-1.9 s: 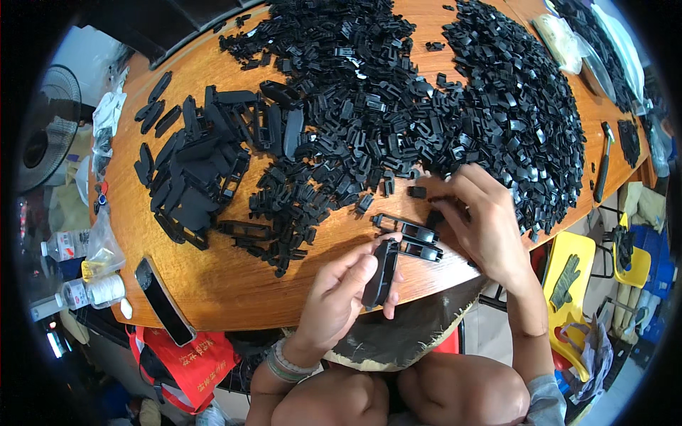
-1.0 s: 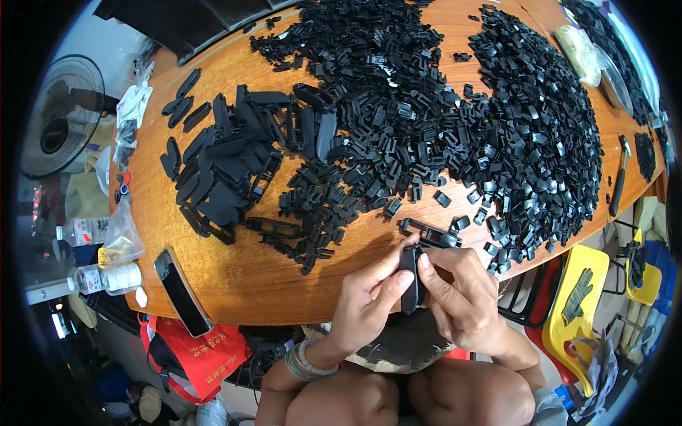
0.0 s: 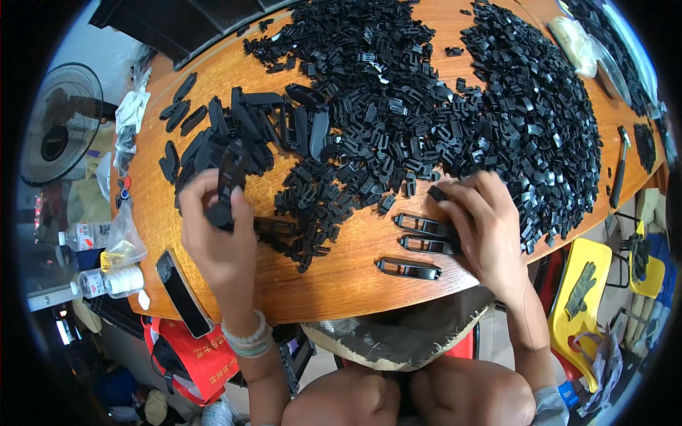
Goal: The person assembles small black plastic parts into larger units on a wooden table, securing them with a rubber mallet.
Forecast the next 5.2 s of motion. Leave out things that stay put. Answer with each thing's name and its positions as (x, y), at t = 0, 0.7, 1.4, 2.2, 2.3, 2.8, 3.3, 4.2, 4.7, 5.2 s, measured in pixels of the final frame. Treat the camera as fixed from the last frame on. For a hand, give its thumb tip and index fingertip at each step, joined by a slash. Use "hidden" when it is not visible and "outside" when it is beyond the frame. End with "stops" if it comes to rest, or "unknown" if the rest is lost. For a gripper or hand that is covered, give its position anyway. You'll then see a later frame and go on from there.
long black plastic shell: (227, 186) (398, 275) (391, 274) (404, 264) (404, 257) (411, 257) stops
long black plastic shell: hidden hidden hidden hidden hidden (284, 181) (397, 279) (411, 281) (403, 294) (408, 272)
small black plastic clip: (437, 193) (414, 245) hidden hidden hidden hidden hidden hidden hidden hidden
left hand: (241, 192)/(223, 185) (395, 278)/(394, 237) (393, 275)/(395, 240) (297, 128)/(285, 127) (293, 129)/(274, 133) (289, 193)/(269, 200) (391, 285)/(378, 247) (406, 289)/(401, 241) (301, 148)/(295, 148) (294, 104)/(307, 82)
right hand: (448, 208)/(452, 195) (422, 263)/(428, 256) (422, 284)/(403, 257) (422, 285)/(426, 263) (428, 273)/(431, 251) (480, 231)/(474, 205) (483, 216)/(491, 197) (431, 288)/(420, 264) (429, 305)/(424, 285) (488, 222)/(483, 209)

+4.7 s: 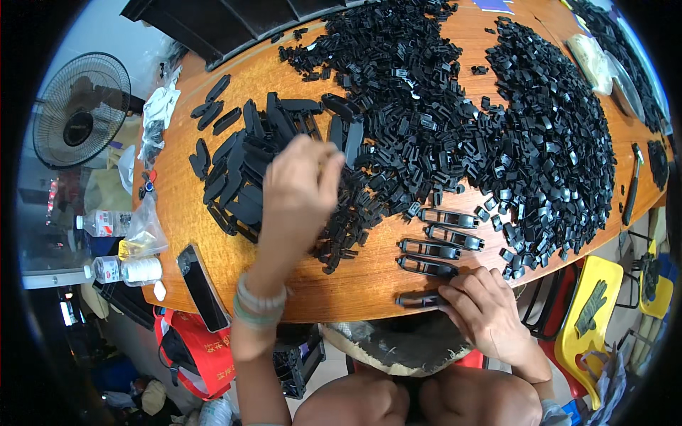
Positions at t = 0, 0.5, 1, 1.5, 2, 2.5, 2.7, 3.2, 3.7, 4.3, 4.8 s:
long black plastic shell: (424, 299) (439, 266) stops
long black plastic shell: (341, 106) (344, 105) (249, 118) (430, 290) (434, 290) (442, 293) (442, 291) (435, 291) (431, 308) (438, 281) (438, 281)
left hand: (338, 155)/(332, 155) (330, 113)/(343, 93) (266, 128)/(256, 102) (428, 302)/(437, 255) (434, 305)/(435, 263) (442, 307)/(446, 267) (438, 302)/(446, 254) (435, 307)/(441, 263) (420, 324)/(414, 296) (348, 199)/(345, 194) (343, 136)/(332, 147)
right hand: (448, 312)/(445, 292) (507, 235)/(503, 222) (495, 224)/(497, 212) (451, 282)/(465, 276) (448, 295)/(450, 273) (469, 278)/(476, 255) (463, 277)/(472, 257) (452, 299)/(452, 274) (451, 320)/(452, 295) (501, 230)/(508, 220) (507, 239)/(513, 230)

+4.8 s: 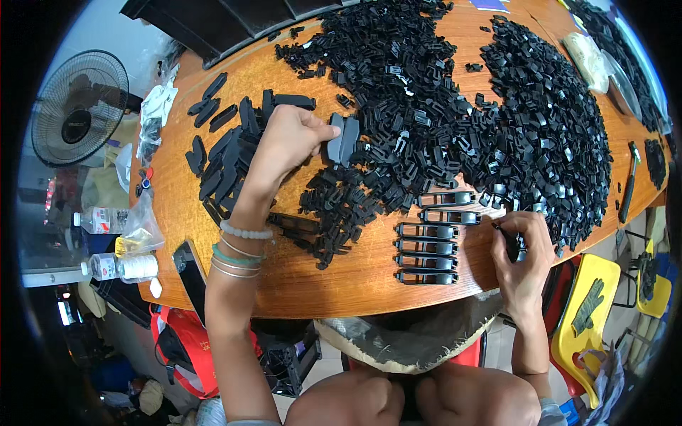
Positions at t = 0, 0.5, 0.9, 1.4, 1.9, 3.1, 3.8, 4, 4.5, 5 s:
rubber mallet with yellow and black head: (630, 180) (630, 180) (630, 180) (630, 180) (630, 180) (630, 180) (633, 175) (634, 176) (565, 236) (452, 258)
long black plastic shell: (335, 137) (350, 155) (421, 256) (425, 293) (426, 264) (414, 305) (428, 291) (427, 289) (430, 291) (435, 291)
small black plastic clip: (498, 225) (498, 230) (458, 237) (453, 244) (448, 251) hidden hidden hidden hidden hidden
left hand: (336, 132)/(324, 143) (336, 154)/(327, 155) (405, 246)/(417, 222) (421, 274)/(429, 256) (418, 276)/(418, 232) (403, 289)/(428, 302) (407, 304)/(420, 291) (408, 303)/(419, 292) (420, 306)/(425, 292) (431, 302)/(435, 292)
right hand: (502, 235)/(508, 226) (496, 237)/(506, 232) (455, 247)/(466, 237) (437, 277)/(447, 266) (449, 259)/(465, 248) (442, 301)/(429, 273) (622, 171)/(632, 167) (631, 178)/(637, 179) (550, 296)/(550, 276) (444, 306)/(449, 291)

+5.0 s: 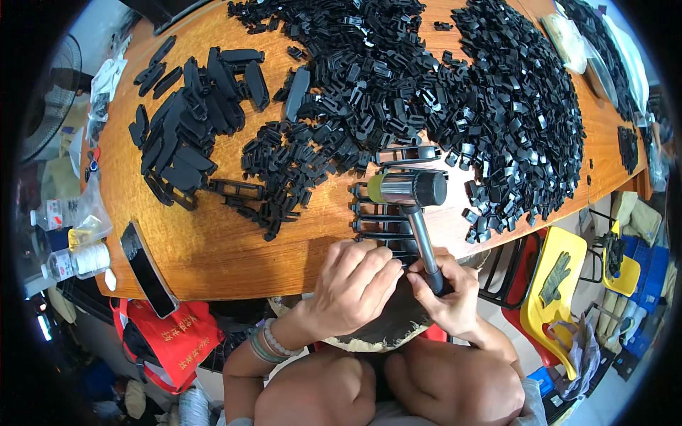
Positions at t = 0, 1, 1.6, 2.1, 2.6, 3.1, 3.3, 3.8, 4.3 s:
rubber mallet with yellow and black head: (418, 222) (460, 220) (472, 230) (458, 231) (467, 228) (460, 226) (465, 228) (454, 219) (454, 214)
long black plastic shell: (399, 261) (388, 265) (384, 262) (388, 260) hidden hidden hidden (367, 262) (363, 262)
left hand: (394, 273)/(398, 262) (380, 281)/(377, 273) (368, 272)/(384, 265) (375, 286)/(392, 265) (387, 273)/(392, 260) (395, 277)/(399, 254) (395, 270)/(401, 256) (353, 275)/(359, 261) (361, 279)/(373, 263)
right hand: (409, 277)/(413, 261) (424, 272)/(431, 264) (428, 268)/(433, 260) (417, 276)/(422, 263) stops

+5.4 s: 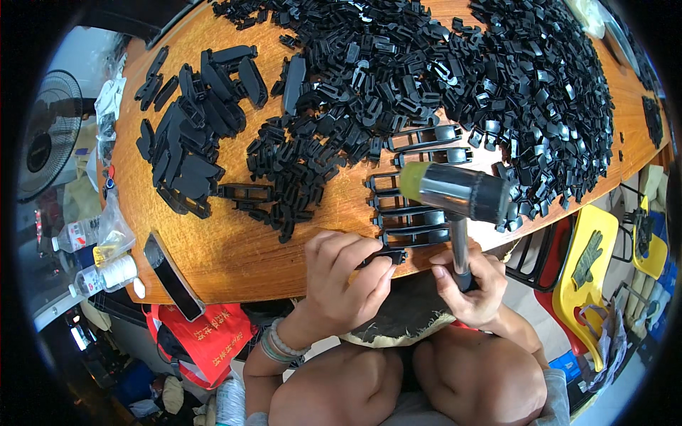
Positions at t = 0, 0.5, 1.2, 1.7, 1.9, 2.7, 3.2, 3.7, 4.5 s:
rubber mallet with yellow and black head: (457, 222) (402, 216) (403, 218) (454, 205) (451, 209) (467, 272) (455, 276) (453, 269) (502, 258)
long black plastic shell: (384, 257) (392, 260) (385, 271) (392, 259) (391, 259) (377, 260) (374, 259) (376, 259) (417, 259)
left hand: (381, 265)/(386, 259) (386, 272)/(391, 258) (390, 277)/(392, 258) (392, 272)/(394, 253) (391, 271)/(393, 251) (367, 273)/(361, 253) (369, 271)/(364, 254) (372, 271)/(366, 252) (400, 276)/(408, 256)
right hand: (432, 268)/(435, 256) (406, 272)/(413, 249) (402, 278)/(408, 247) (428, 267)/(435, 236) (431, 269)/(435, 239) (466, 295)/(464, 260) (475, 298)/(457, 280) (479, 306)/(456, 277) (504, 289)/(497, 259)

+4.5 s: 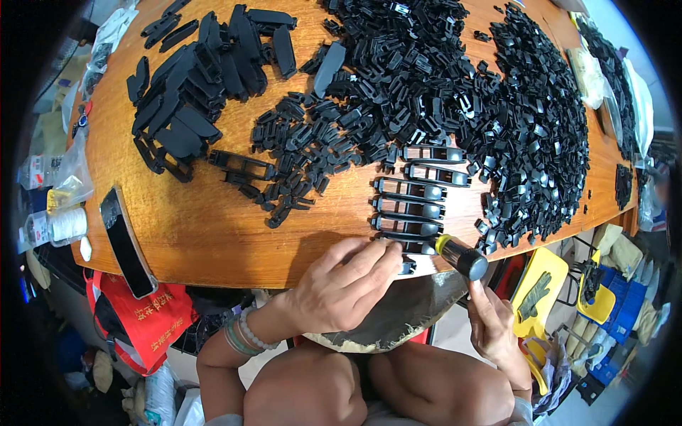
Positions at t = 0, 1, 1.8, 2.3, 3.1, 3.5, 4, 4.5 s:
rubber mallet with yellow and black head: (472, 277) (488, 265) (493, 273) (471, 249) (510, 225) (489, 216) (501, 192) (523, 195)
left hand: (380, 280)/(395, 261) (402, 286)/(399, 242) (406, 284)/(401, 223) (417, 295)/(402, 217) (433, 302)/(422, 204) (439, 284)/(436, 188) (442, 268)/(435, 174) (443, 268)/(433, 173)
right hand: (468, 306)/(471, 276) (477, 299)/(484, 258) (489, 297)/(490, 268) (480, 293)/(475, 247) (500, 270)/(509, 226) (497, 270)/(497, 218) (504, 242)/(517, 192) (517, 246)/(529, 199)

